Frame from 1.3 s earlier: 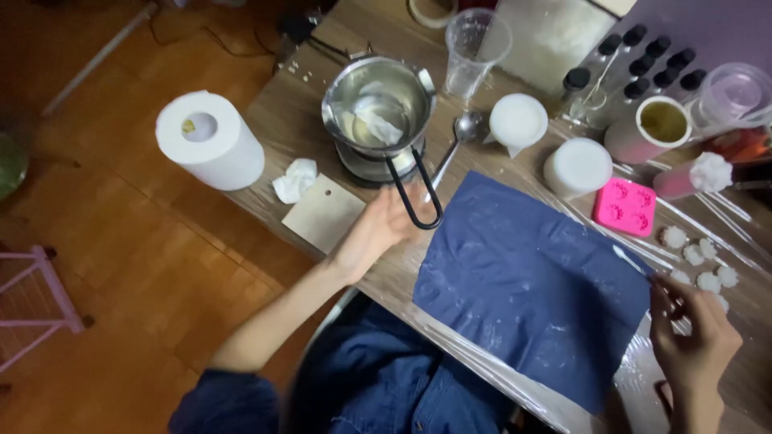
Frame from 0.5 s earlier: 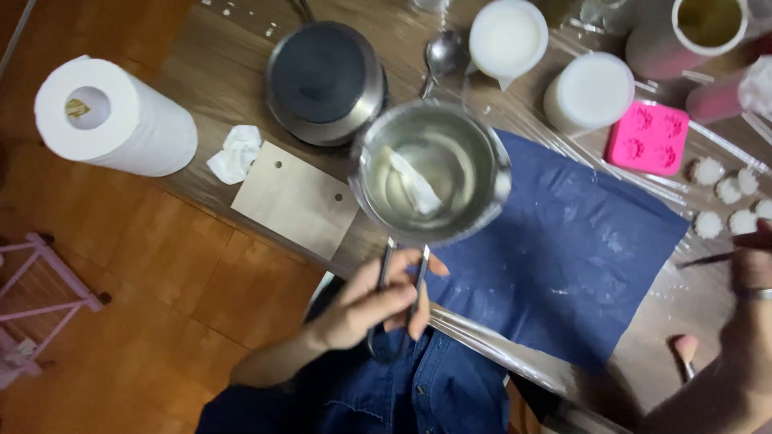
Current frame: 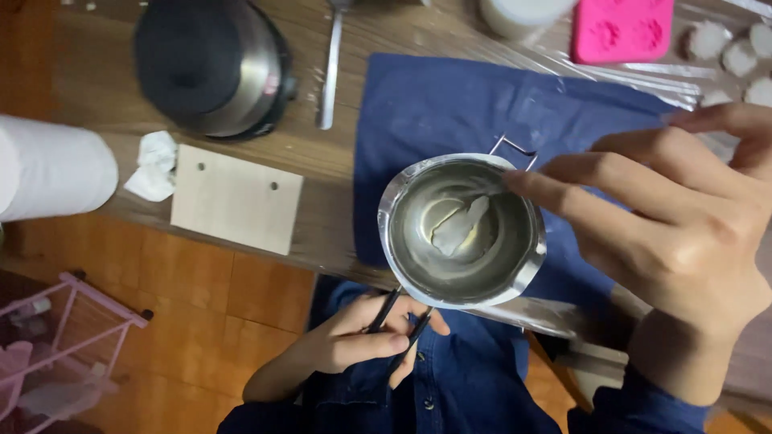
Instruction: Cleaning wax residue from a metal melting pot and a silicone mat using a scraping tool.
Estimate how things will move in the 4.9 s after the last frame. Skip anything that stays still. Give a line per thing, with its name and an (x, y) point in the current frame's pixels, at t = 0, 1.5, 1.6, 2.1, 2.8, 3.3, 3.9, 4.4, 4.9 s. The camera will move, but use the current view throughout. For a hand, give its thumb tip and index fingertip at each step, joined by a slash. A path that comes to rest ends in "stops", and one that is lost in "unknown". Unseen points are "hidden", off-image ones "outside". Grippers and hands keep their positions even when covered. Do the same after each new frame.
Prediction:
steel melting pot with black handle: (461, 231) (516, 282) (516, 281) (514, 282) (513, 279) (508, 280) stops
thin metal scraping tool: (567, 169) (634, 160) (638, 162) (635, 172) (642, 175) (634, 174) (669, 178) (635, 174) (651, 184)
left hand: (410, 341)/(447, 337) (443, 387)/(471, 391) (440, 387)/(469, 391) (438, 392)/(472, 389) (437, 389)/(472, 388) (435, 389)/(425, 419) (435, 391)/(461, 395) (436, 393)/(457, 402) (435, 391)/(467, 390)
right hand: (535, 157)/(520, 169) (543, 147)/(539, 197) (526, 161)/(567, 189) (531, 154)/(581, 200) (536, 161)/(570, 192) (530, 157)/(582, 197) (571, 178)/(565, 195) (563, 150)/(557, 189) (551, 178)/(564, 196)

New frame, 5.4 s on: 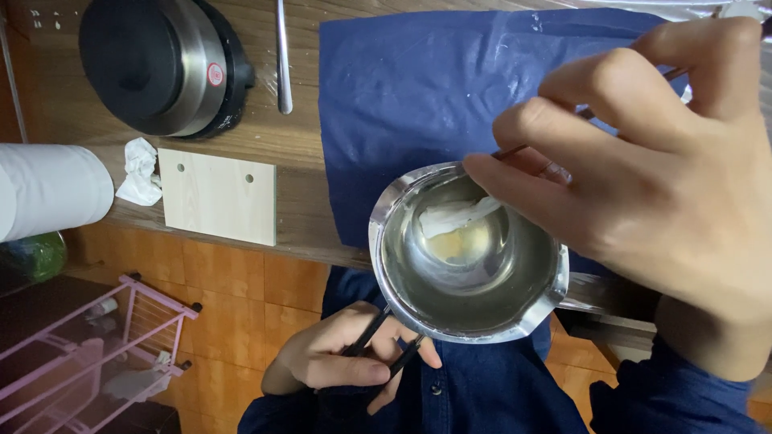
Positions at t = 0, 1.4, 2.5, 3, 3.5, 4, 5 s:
steel melting pot with black handle: (467, 253) (458, 252) (465, 259) (464, 260) (461, 260) (464, 262) (451, 253)
thin metal scraping tool: (581, 116) (561, 155) (560, 147) (561, 150) (573, 142) (561, 157) (580, 155)
right hand: (507, 93)/(512, 153) (462, 161)/(500, 176) (453, 160)/(509, 168) (452, 154)/(491, 170) (458, 148)/(482, 184) (456, 162)/(500, 168) (488, 132)/(528, 176)

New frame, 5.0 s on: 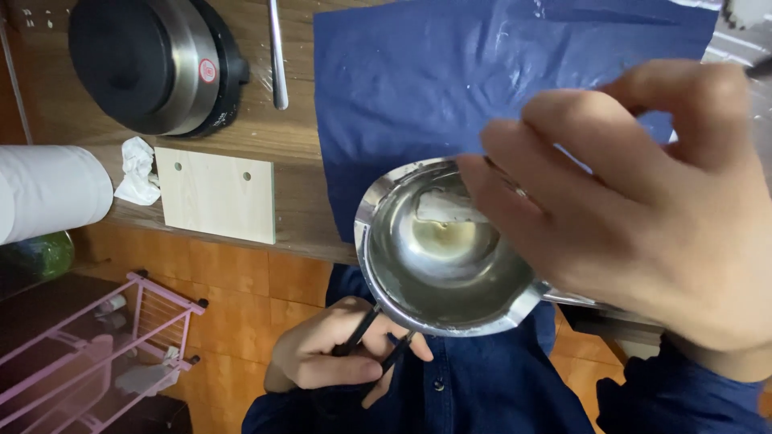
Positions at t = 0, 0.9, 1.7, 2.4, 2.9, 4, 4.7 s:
steel melting pot with black handle: (449, 248) (194, 130) (341, 187) (487, 128) (488, 139) (502, 145) (503, 143)
thin metal scraping tool: (579, 145) (303, 35) (464, 174) (649, 145) (615, 143) (648, 128) (663, 119)
left hand: (386, 369)/(425, 358) (259, 275)/(293, 226) (342, 314)/(366, 297) (467, 252)/(484, 230) (458, 257)/(480, 226) (462, 260)/(455, 265) (460, 261)/(456, 258)
right hand: (482, 123)/(525, 168) (231, 42)/(283, 83) (480, 163)/(433, 184) (609, 138)/(623, 154) (584, 136)/(591, 150) (597, 121)/(605, 134) (605, 108)/(614, 126)

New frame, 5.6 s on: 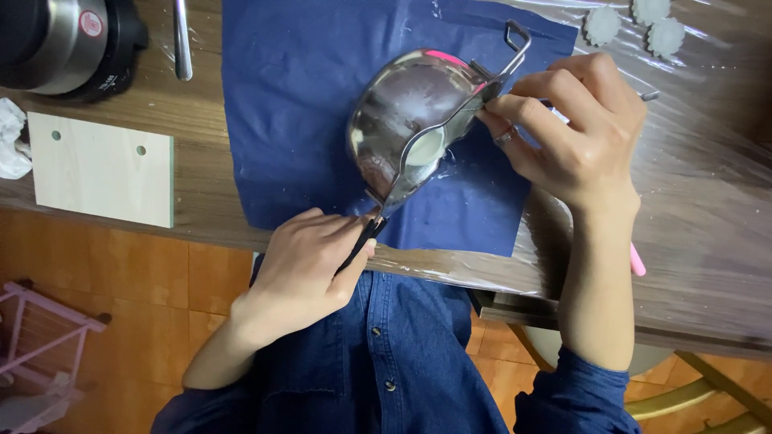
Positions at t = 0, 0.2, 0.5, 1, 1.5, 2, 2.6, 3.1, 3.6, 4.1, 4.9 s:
steel melting pot with black handle: (415, 125) (416, 125) (415, 132) (407, 140) (395, 146) (388, 154) (381, 156) (358, 160) (353, 163) (341, 143) (341, 111)
thin metal scraping tool: (545, 105) (544, 105) (548, 113) (537, 122) (516, 126) (503, 134) (489, 140) (462, 150) (454, 157) (452, 141) (459, 114)
left hand: (369, 242)/(371, 237) (368, 243)/(371, 235) (367, 251)/(372, 240) (360, 258)/(370, 237) (352, 263)/(361, 241) (348, 269)/(355, 250) (340, 269)/(346, 252) (319, 275)/(329, 249) (313, 277)/(321, 254) (297, 266)/(311, 242) (294, 237)/(302, 226)
right hand: (485, 94)/(505, 108) (484, 96)/(507, 109) (489, 97)/(505, 114) (480, 103)/(500, 123) (469, 111)/(477, 130) (458, 119)/(468, 138) (453, 122)/(462, 141) (423, 141)/(438, 147) (425, 145)/(427, 150) (434, 138)/(417, 129) (446, 107)/(419, 102)

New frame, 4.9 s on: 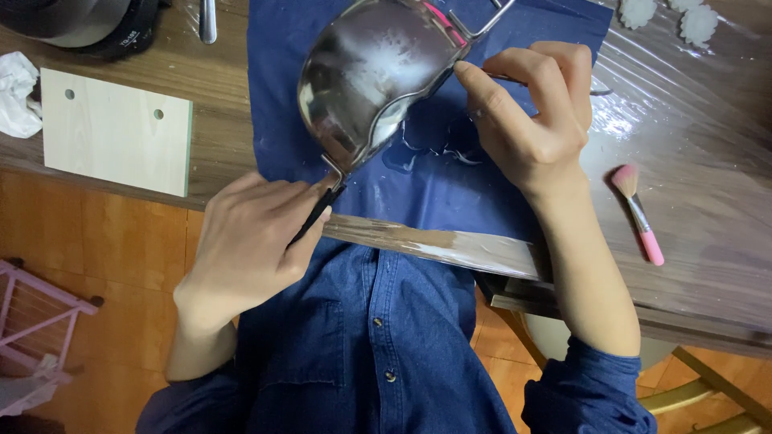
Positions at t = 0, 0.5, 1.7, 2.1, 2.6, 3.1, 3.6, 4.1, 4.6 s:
steel melting pot with black handle: (376, 77) (388, 84) (369, 117) (376, 121) (384, 101) (391, 100) (385, 86) (312, 70) (341, 103)
thin metal scraping tool: (507, 80) (507, 89) (483, 122) (489, 125) (494, 106) (498, 104) (474, 93) (536, 96) (507, 124)
left hand: (322, 206)/(327, 197) (326, 207)/(327, 209) (306, 230)/(312, 223) (310, 236)/(319, 224) (311, 215)/(326, 202) (310, 214)/(328, 196) (324, 208)/(324, 211) (295, 203)/(320, 195) (304, 243)/(320, 219)
right hand: (494, 71)/(464, 66) (495, 75)/(469, 71) (470, 109)/(447, 109) (476, 112)/(454, 114) (473, 99)/(460, 95) (490, 87)/(471, 96) (491, 94)/(463, 92) (528, 80)/(528, 89) (458, 126)/(428, 134)

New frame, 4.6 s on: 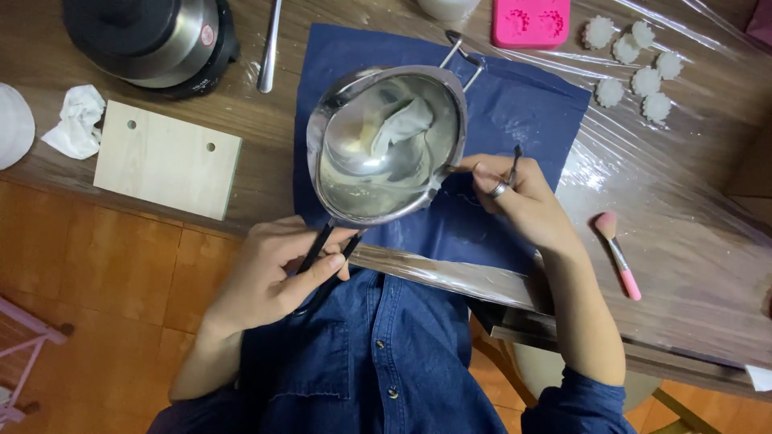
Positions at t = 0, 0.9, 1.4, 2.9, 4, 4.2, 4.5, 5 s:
steel melting pot with black handle: (386, 145) (396, 145) (399, 145) (410, 148) stops
thin metal scraping tool: (514, 169) (490, 162) (485, 157) (496, 157) stops
left hand: (346, 258)/(359, 239) (353, 250)/(368, 236) (361, 253)/(372, 239) (363, 248)/(364, 266) stops
right hand: (474, 168)/(447, 174) (458, 171)/(454, 200) (455, 176)/(457, 194) (447, 183)/(452, 187) stops

